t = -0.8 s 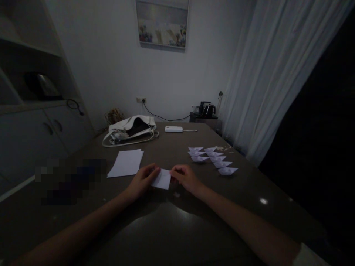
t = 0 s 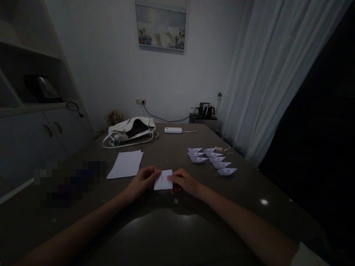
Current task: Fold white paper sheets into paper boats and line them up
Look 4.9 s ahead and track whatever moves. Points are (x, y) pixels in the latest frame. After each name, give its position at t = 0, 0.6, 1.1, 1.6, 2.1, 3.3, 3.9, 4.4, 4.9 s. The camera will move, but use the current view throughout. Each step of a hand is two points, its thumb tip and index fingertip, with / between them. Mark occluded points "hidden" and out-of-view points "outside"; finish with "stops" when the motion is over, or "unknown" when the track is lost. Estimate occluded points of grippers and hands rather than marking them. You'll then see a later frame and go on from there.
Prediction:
left hand: (163, 171)/(157, 179) (162, 168)/(155, 176) (163, 171)/(158, 177) (160, 186)/(163, 185) (163, 193)/(163, 189) (162, 181)/(161, 185) (161, 181)/(160, 184) (163, 179)/(161, 183) (160, 182)/(158, 182)
right hand: (165, 176)/(170, 188) (165, 175)/(164, 189) (162, 179)/(164, 186) (166, 184)/(166, 182) (170, 191)/(167, 187) (168, 181)/(168, 183) (167, 181)/(167, 182) stops

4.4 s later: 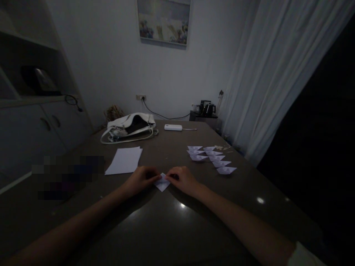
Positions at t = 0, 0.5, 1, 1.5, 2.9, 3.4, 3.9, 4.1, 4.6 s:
folded white paper: (162, 183) (163, 180) (164, 174) (164, 176) (163, 183) (160, 177) (161, 177) (160, 179) (162, 181)
left hand: (162, 177)/(160, 180) (159, 179)/(157, 180) (161, 173)/(158, 176) (161, 174)/(164, 171) (166, 181)/(163, 184) (164, 174)/(160, 178) (164, 174)/(161, 179) (164, 174)/(162, 176) (166, 176)/(163, 180)
right hand: (166, 178)/(165, 179) (167, 176)/(166, 177) (168, 169)/(168, 173) (168, 170)/(168, 174) (165, 175)/(162, 171) (167, 170)/(167, 176) (167, 169)/(167, 177) (167, 170)/(168, 178) (165, 174)/(168, 182)

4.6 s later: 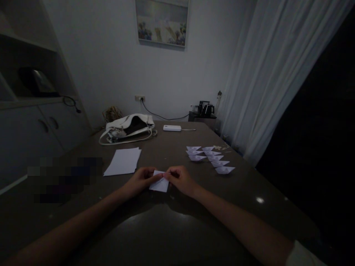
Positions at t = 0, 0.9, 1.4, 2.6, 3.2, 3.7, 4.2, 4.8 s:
folded white paper: (160, 182) (164, 173) (161, 173) (162, 173) (162, 173) (163, 175) (163, 182) (166, 178)
left hand: (164, 177)/(162, 180) (161, 173)/(156, 181) (163, 178)/(164, 169) (162, 176)/(167, 171) (163, 176)/(161, 184) (164, 177)/(158, 189) (166, 179)/(157, 197) (166, 179)/(165, 194)
right hand: (163, 174)/(166, 182) (167, 167)/(170, 174) (165, 170)/(165, 166) (165, 173)/(163, 169) (166, 170)/(163, 171) (165, 170)/(165, 174) (163, 173)/(164, 180) (168, 166)/(169, 174)

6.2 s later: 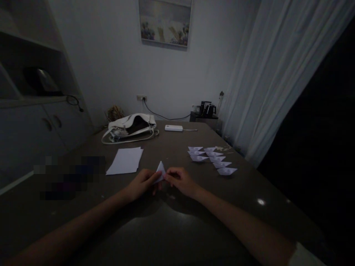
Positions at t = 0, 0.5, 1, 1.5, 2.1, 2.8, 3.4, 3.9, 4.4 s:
folded white paper: (161, 172) (159, 178) (163, 169) (163, 175) (165, 177) (165, 176) (165, 176) (168, 175) (168, 181)
left hand: (164, 172)/(161, 190) (164, 173)/(156, 189) (164, 172)/(159, 187) (166, 176)/(168, 170) (166, 181)/(169, 173) (165, 180)/(169, 170) (165, 180)/(170, 173) (164, 182)/(169, 169) (165, 189)/(170, 173)
right hand: (163, 175)/(165, 182) (163, 180)/(166, 184) (166, 172)/(169, 176) (165, 172)/(166, 170) (164, 176)/(165, 174) (164, 175)/(165, 169) (166, 177)/(164, 168) (168, 177)/(166, 168) (166, 185)/(163, 175)

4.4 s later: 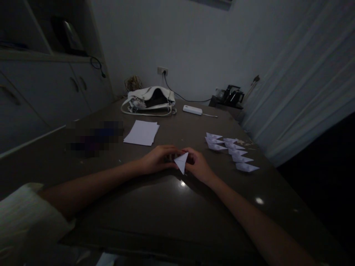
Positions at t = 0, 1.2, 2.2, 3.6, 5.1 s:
folded white paper: (182, 162) (178, 154) (178, 158) (177, 163) (180, 161)
left hand: (179, 168)/(186, 155) (180, 159)/(178, 158) (180, 155)/(175, 161) (179, 170)/(171, 177) (179, 159)/(173, 169)
right hand: (180, 165)/(178, 154) (181, 155)/(180, 152) (180, 155)/(181, 164) (177, 164)/(180, 177) (181, 155)/(180, 162)

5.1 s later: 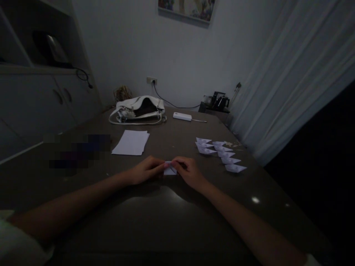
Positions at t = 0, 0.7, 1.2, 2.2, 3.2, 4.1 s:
folded white paper: (170, 168) (171, 169) (170, 169) (169, 165) (171, 155) (168, 161)
left hand: (169, 167)/(164, 177) (168, 167)/(167, 166) (168, 167)/(168, 166) (167, 162)/(167, 161) (163, 151)/(160, 151) (164, 158)/(163, 156)
right hand: (171, 163)/(171, 170) (170, 165)/(170, 166) (170, 166)/(170, 165) (173, 162)/(173, 162) (183, 153)/(182, 154) (171, 166)/(171, 163)

